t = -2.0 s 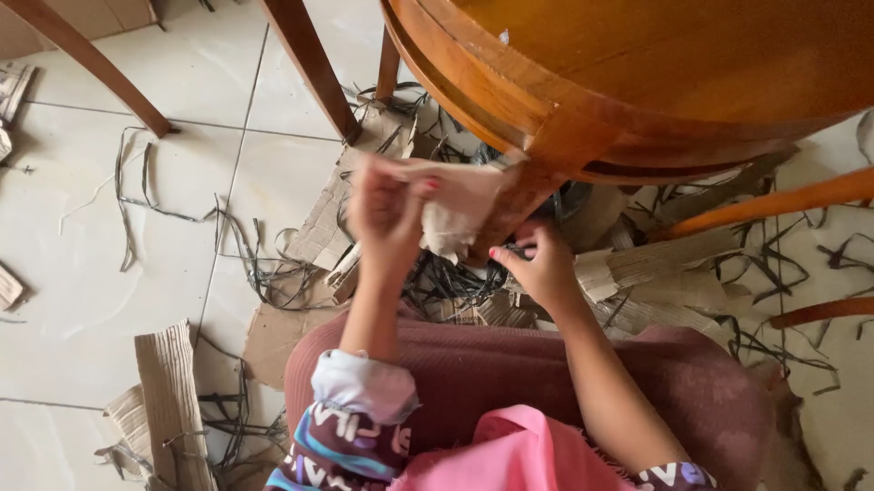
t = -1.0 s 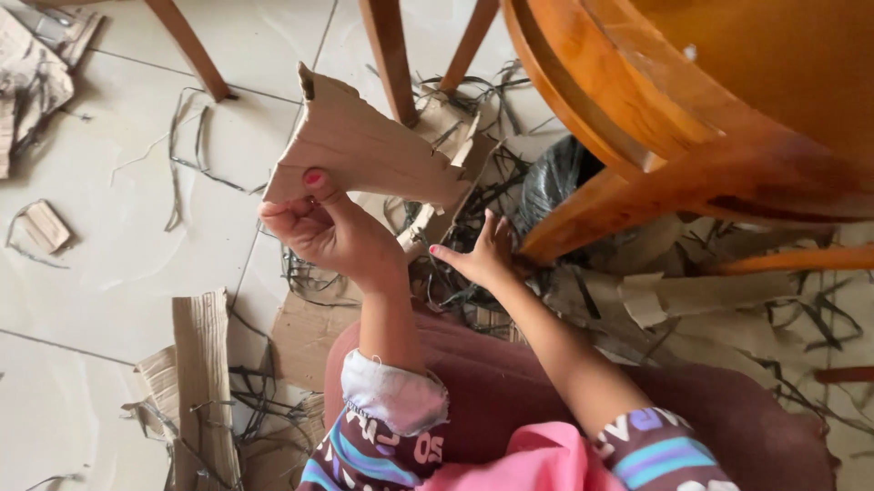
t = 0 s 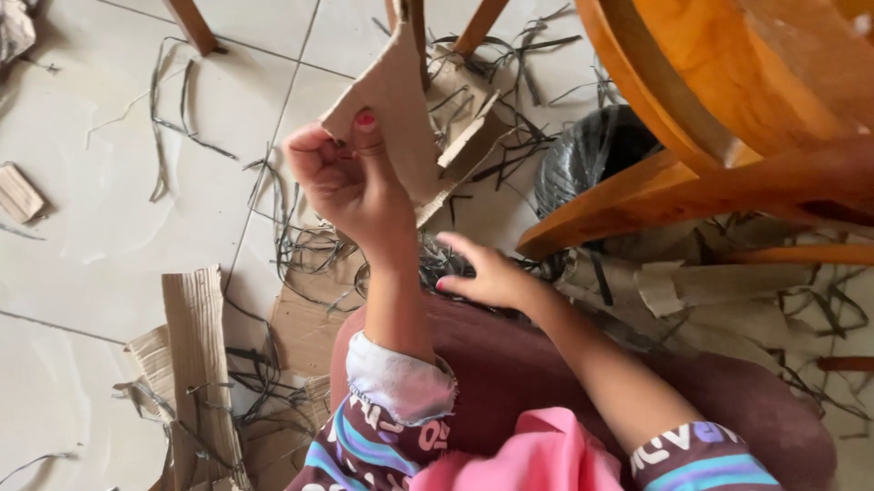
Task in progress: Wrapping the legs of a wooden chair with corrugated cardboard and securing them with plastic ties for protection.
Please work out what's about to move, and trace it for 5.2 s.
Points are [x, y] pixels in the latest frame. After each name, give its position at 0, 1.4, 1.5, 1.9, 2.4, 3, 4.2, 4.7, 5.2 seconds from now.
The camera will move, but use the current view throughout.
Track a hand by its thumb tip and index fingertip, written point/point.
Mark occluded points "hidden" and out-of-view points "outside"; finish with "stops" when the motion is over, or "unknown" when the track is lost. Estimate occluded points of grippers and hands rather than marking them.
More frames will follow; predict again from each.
corrugated cardboard piece: [396, 120] [491, 166] [487, 171] [498, 186] [518, 157] [544, 157] [569, 178] [568, 184] [609, 185]
black plastic twine roll: [595, 164] [701, 251] [736, 278] [779, 311] [749, 296] stops
black plastic tie: hidden hidden hidden hidden hidden hidden hidden [459, 301] [522, 245]
left hand: [366, 116]/[336, 136] [466, 153]/[435, 162] [464, 163]/[426, 171] [448, 186]/[411, 193] [481, 152]/[446, 160] [515, 152]/[482, 159] [540, 168]/[508, 168] [541, 169]/[508, 164] [591, 134]/[573, 124]
right hand: [441, 283]/[437, 234] [631, 294]/[641, 276] [663, 321]/[671, 299] [653, 321]/[679, 315] [522, 248]/[540, 235] [527, 266]/[542, 263] [509, 273]/[491, 259] [471, 302]/[447, 296] [546, 265]/[524, 244]

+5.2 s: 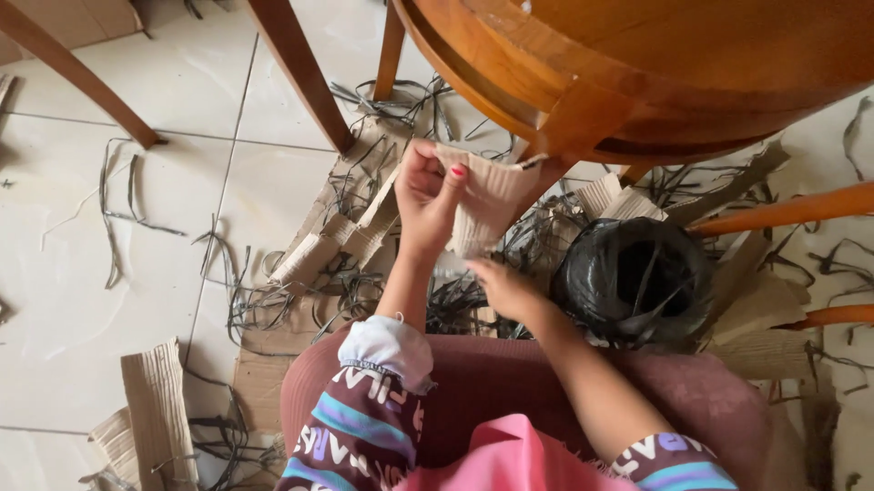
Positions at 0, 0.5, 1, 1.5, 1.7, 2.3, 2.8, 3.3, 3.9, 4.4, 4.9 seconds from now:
corrugated cardboard piece: [486, 200] [525, 196] [545, 183] [531, 186] [529, 192] [531, 180] [541, 164] [535, 167] [506, 183] [505, 169] [537, 155]
black plastic tie: [457, 267] [523, 256] [598, 192] [578, 183] [571, 187] [572, 191] [533, 174] [527, 173] [515, 179] [503, 186] [520, 177]
left hand: [457, 161]/[445, 155] [493, 177]/[474, 172] [509, 168]/[485, 166] [512, 172]/[491, 157] [502, 163]/[504, 142] [515, 171]/[478, 141] [517, 170]/[515, 197] [521, 165]/[478, 180] [482, 168]/[473, 190] [493, 213]/[485, 219] [508, 228]/[517, 217]
right hand: [482, 281]/[460, 266] [538, 286]/[550, 285] [616, 198]/[619, 185] [599, 176]/[599, 175] [589, 163]/[584, 158] [566, 211]/[580, 199] [560, 166]/[569, 172] [537, 182]/[584, 176] [543, 177]/[580, 187] [539, 174]/[522, 162] [516, 193]/[500, 181]

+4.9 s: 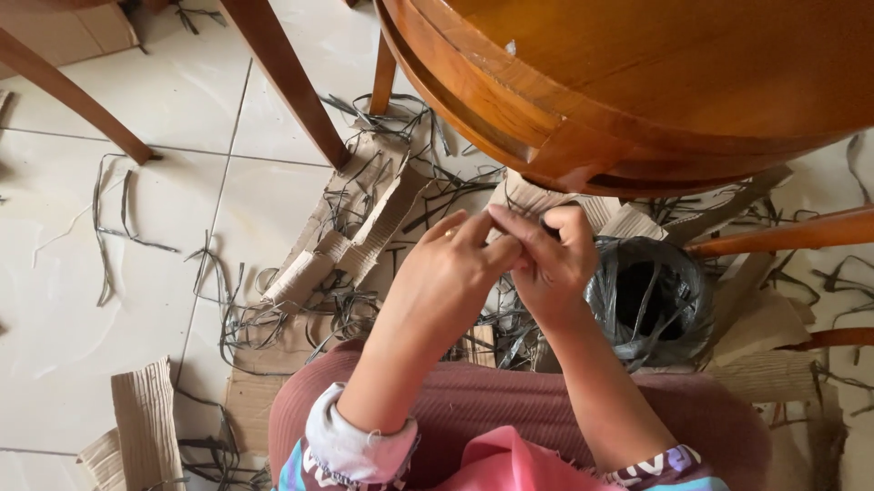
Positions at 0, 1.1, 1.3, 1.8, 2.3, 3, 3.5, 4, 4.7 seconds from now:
black plastic tie: [519, 205] [556, 239] [557, 248] [552, 243] [543, 222] [541, 212] [541, 208] [553, 210] [547, 217]
left hand: [507, 256]/[516, 245] [555, 230]/[572, 215] [560, 226]/[574, 217] [546, 218]/[565, 204] [529, 201]/[507, 184] [489, 211]/[520, 238] [452, 191]/[474, 218] [538, 235]/[544, 252] [521, 211]/[540, 235]
right hand: [516, 221]/[499, 208] [535, 260]/[535, 259] [529, 278]/[542, 243] [565, 232]/[552, 237] [583, 221]/[562, 235] [590, 210]/[578, 221] [596, 186]/[599, 205] [595, 204]/[591, 213] [563, 240]/[570, 249]

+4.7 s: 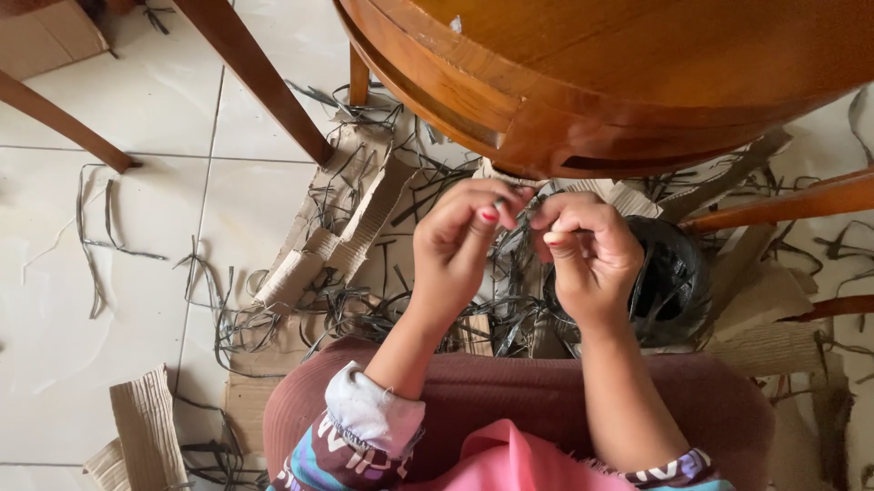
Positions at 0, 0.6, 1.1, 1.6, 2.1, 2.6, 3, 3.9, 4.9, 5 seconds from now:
black plastic tie: [526, 205] [517, 195] [519, 200] [549, 191] [539, 202] [536, 196] [544, 189] [527, 198] stops
left hand: [496, 201]/[519, 224] [431, 193]/[415, 181] [530, 203]/[519, 193] [535, 200]/[524, 190] [529, 205]/[539, 200] [525, 206]/[511, 221] [524, 247]/[545, 191] [493, 201]/[469, 206] [440, 267]/[428, 234] [440, 266]/[428, 234]
right hand: [544, 227]/[553, 236] [540, 180]/[539, 197] [540, 176]/[543, 190] [575, 190]/[564, 211] [540, 208]/[541, 210] [534, 206]/[545, 200] [548, 206]/[534, 207] [558, 202]/[560, 203] [441, 301]/[444, 295] [438, 304]/[441, 301]

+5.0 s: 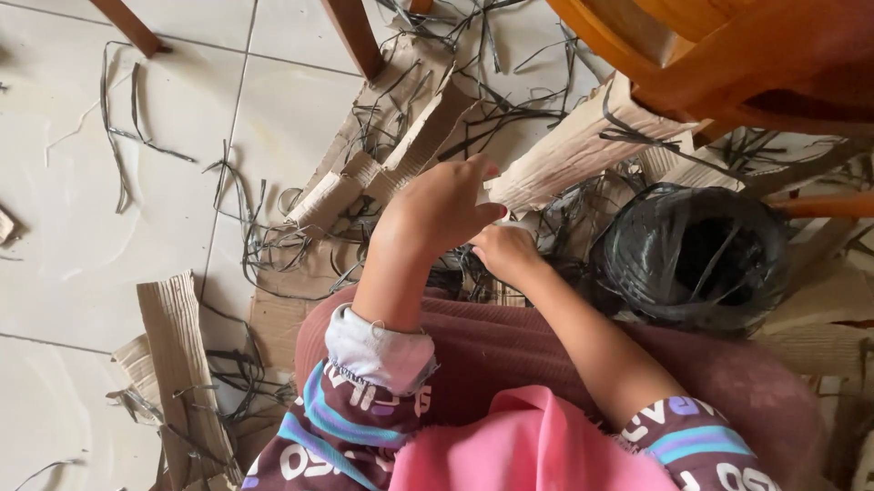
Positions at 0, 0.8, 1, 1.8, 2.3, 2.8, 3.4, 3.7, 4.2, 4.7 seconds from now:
black plastic tie: [468, 247] [516, 197] [512, 186] [583, 157] [565, 198] [592, 205] [596, 199] [597, 193] [594, 194] [586, 187]
left hand: [500, 210]/[490, 173] [522, 195]/[533, 193] [487, 163]/[495, 157] [523, 83]/[544, 65] [525, 180]/[528, 169] [588, 196]/[590, 196] [574, 202]/[609, 203] [581, 196]/[598, 190] [590, 213]/[596, 213] [588, 193]/[573, 196]
right hand: [472, 251]/[475, 248] [506, 230]/[509, 200] [568, 219]/[553, 217] [609, 149]/[604, 142] [618, 193]/[605, 200] [619, 237]/[600, 251] [598, 211]/[599, 197] [622, 198]/[607, 202] [582, 189]/[570, 198] [588, 197]/[579, 204]

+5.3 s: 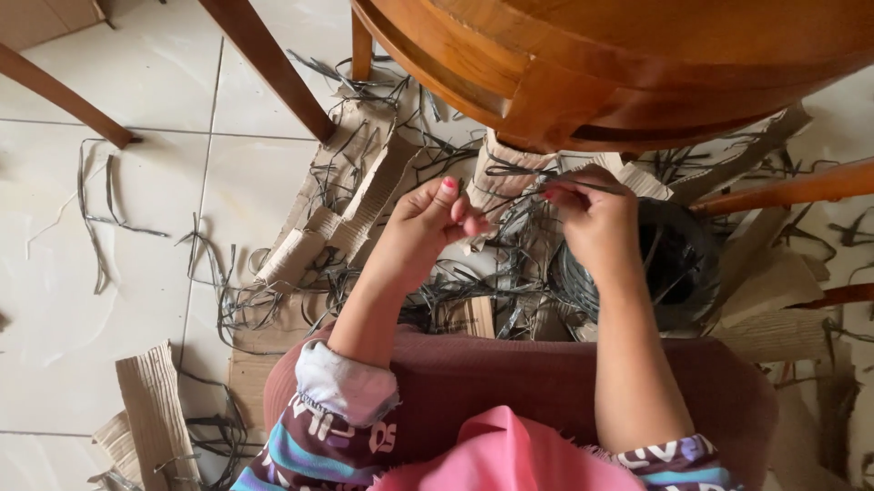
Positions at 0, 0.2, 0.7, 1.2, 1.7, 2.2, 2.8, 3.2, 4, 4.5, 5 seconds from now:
black plastic tie: [511, 200] [506, 200] [516, 212] [504, 204] [523, 208] [511, 220] [516, 207] [512, 205] [513, 214] [515, 205] [513, 204]
left hand: [453, 175]/[456, 216] [455, 179]/[454, 218] [493, 207]/[509, 213] [481, 212]/[491, 215] [507, 212]/[521, 217] [523, 225]/[527, 207] [512, 211]/[519, 207] [502, 198]/[509, 192] [488, 225]/[485, 206] [508, 207]/[496, 197] [490, 217]/[481, 215]
right hand: [545, 190]/[546, 191] [552, 180]/[552, 185] [544, 209]/[542, 219] [520, 203]/[526, 208] [531, 206]/[534, 214] [518, 229]/[519, 233] [527, 202]/[519, 200] [512, 205]/[516, 198] [522, 205]/[519, 201] [515, 212]/[515, 202] [510, 212]/[524, 207]

